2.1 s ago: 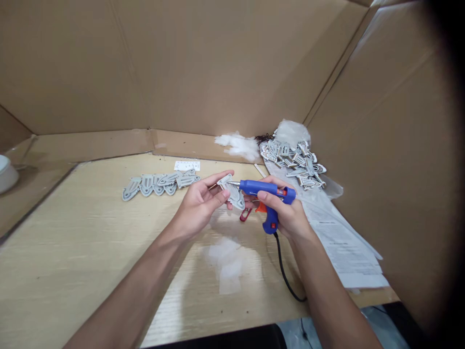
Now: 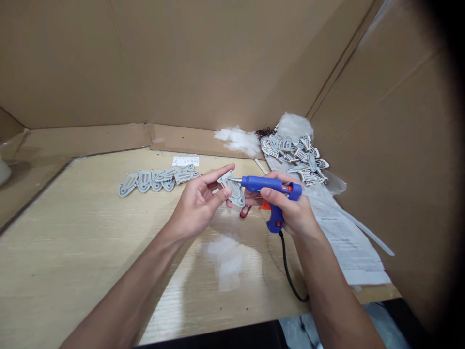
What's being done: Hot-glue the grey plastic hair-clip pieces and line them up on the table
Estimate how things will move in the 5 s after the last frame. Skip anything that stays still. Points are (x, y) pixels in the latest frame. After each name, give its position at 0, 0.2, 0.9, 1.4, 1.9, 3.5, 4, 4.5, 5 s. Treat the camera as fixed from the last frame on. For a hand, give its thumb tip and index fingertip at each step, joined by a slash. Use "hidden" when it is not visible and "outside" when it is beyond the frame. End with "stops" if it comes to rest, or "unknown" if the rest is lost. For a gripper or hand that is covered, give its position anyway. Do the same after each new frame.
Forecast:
blue hot glue gun: (273, 188) (274, 188) (268, 192) (264, 191) (280, 177) (337, 170) (337, 172) (287, 168) (265, 178)
grey plastic hair-clip piece: (232, 189) (232, 188) (229, 185) (227, 181) (212, 175) (189, 186) stops
grey plastic hair-clip piece: hidden hidden hidden hidden hidden hidden hidden (235, 169) (223, 178)
left hand: (239, 188)/(234, 164) (239, 187)/(234, 163) (237, 183)/(229, 161) (237, 181)/(227, 161) (215, 175)/(205, 165) (299, 155)/(287, 137) (293, 154)/(285, 147) (238, 174)/(239, 176) (222, 182)/(227, 177)
right hand: (258, 189)/(261, 187) (259, 189)/(262, 188) (248, 192)/(255, 187) (247, 190)/(254, 186) (268, 173)/(271, 174) (327, 162)/(339, 164) (326, 163)/(338, 166) (274, 168)/(283, 159) (247, 183)/(257, 166)

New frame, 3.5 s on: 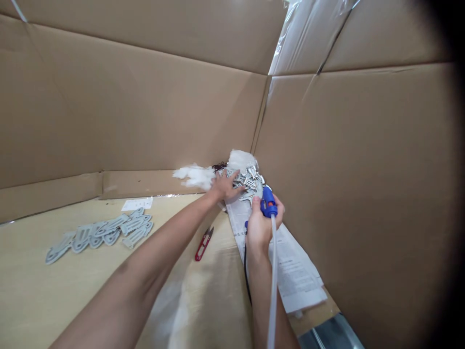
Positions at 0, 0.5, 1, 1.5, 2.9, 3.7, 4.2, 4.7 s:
blue hot glue gun: (267, 201) (269, 202) (225, 206) (205, 219) (196, 227) (191, 230) (204, 221) (198, 227)
grey plastic hair-clip piece: hidden hidden (186, 211) (170, 224) (176, 237) (174, 236) (174, 236) (163, 231)
left hand: (246, 187)/(237, 172) (244, 186)/(238, 180) (189, 215)/(191, 216) (166, 229)/(176, 221) (191, 242)/(185, 218) (186, 236)/(184, 220) (180, 239)/(176, 225) (171, 234)/(162, 219)
right hand: (257, 195)/(270, 195) (257, 196)/(271, 196) (211, 209)/(224, 197) (187, 227)/(201, 207) (178, 232)/(194, 215) (176, 234)/(191, 216) (187, 223)/(202, 211) (179, 234)/(192, 217)

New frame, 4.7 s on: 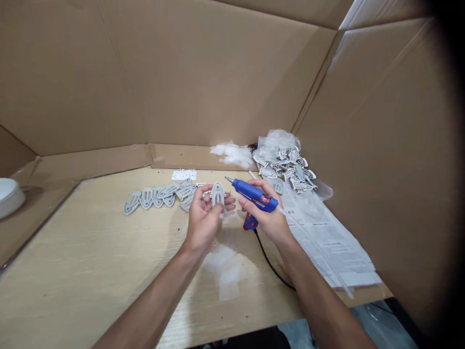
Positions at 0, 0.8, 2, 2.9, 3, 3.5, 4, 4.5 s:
blue hot glue gun: (254, 196) (245, 203) (237, 209) (261, 193) (259, 194) (254, 197) (250, 202) (251, 201)
left hand: (227, 200)/(214, 187) (221, 198)/(210, 174) (226, 199)/(211, 180) (221, 193)/(211, 182) (221, 192)/(211, 181) (217, 190)/(213, 181) stops
right hand: (238, 200)/(245, 186) (230, 209)/(235, 195) (229, 215)/(227, 201) (244, 196)/(250, 187) (242, 199)/(248, 188) (240, 203)/(243, 190) (238, 207)/(238, 195) (240, 205)/(240, 195)

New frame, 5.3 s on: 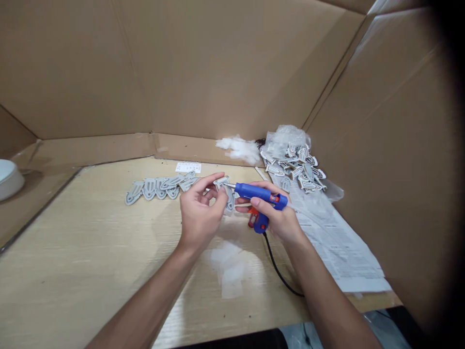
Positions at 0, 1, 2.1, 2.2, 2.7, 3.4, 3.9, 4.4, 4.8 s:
blue hot glue gun: (262, 196) (257, 200) (279, 186) (280, 184) (267, 189) (239, 205) (266, 191) (265, 192) (274, 190)
grey plastic hair-clip piece: (226, 193) (224, 190) (202, 189) (196, 194) (167, 216) stops
grey plastic hair-clip piece: hidden hidden (208, 184) (208, 184) (208, 183) (197, 181) (230, 195) (227, 195) (235, 195)
left hand: (228, 186)/(225, 173) (225, 187)/(221, 173) (208, 188)/(201, 180) (196, 191)/(193, 185) (208, 194)/(216, 192) (188, 165)/(191, 177) (248, 205)/(228, 189) (246, 198)/(224, 188) (246, 210)/(234, 187)
right hand: (249, 199)/(248, 188) (242, 203)/(245, 190) (267, 183)/(272, 175) (270, 181)/(274, 174) (253, 192)/(263, 180) (234, 215)/(230, 195) (246, 196)/(261, 177) (244, 198)/(258, 177) (251, 193)/(268, 174)

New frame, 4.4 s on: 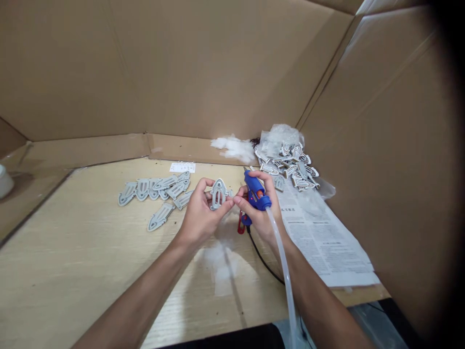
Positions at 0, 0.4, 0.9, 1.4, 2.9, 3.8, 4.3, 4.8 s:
blue hot glue gun: (256, 191) (265, 189) (257, 191) (263, 188) (247, 200) (240, 208) (246, 202) (266, 189)
grey plastic hair-clip piece: (219, 195) (227, 195) (228, 195) (222, 197) (212, 188) (211, 188) (214, 188) (215, 188)
left hand: (238, 197)/(217, 188) (238, 209)/(227, 186) (239, 203)/(229, 187) (231, 197)/(220, 189) (221, 194)/(209, 184) (221, 192)/(211, 185) (227, 191)/(211, 183) (225, 192)/(211, 182)
right hand: (235, 197)/(250, 177) (242, 192)/(259, 173) (236, 196)/(251, 176) (254, 184)/(253, 168) (239, 198)/(231, 183) (227, 210)/(224, 187) (233, 204)/(234, 181) (269, 181)/(257, 177)

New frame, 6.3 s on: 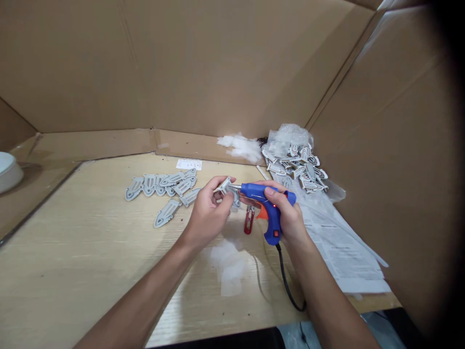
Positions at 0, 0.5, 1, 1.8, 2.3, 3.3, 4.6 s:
grey plastic hair-clip piece: (228, 191) (230, 191) (231, 192) (231, 194) (233, 198) (234, 200) (232, 197)
left hand: (236, 190)/(235, 182) (237, 190)/(237, 183) (235, 192)/(237, 183) (237, 193)/(238, 183) (239, 194)/(238, 194) (240, 195)/(241, 192) (237, 193)/(239, 184)

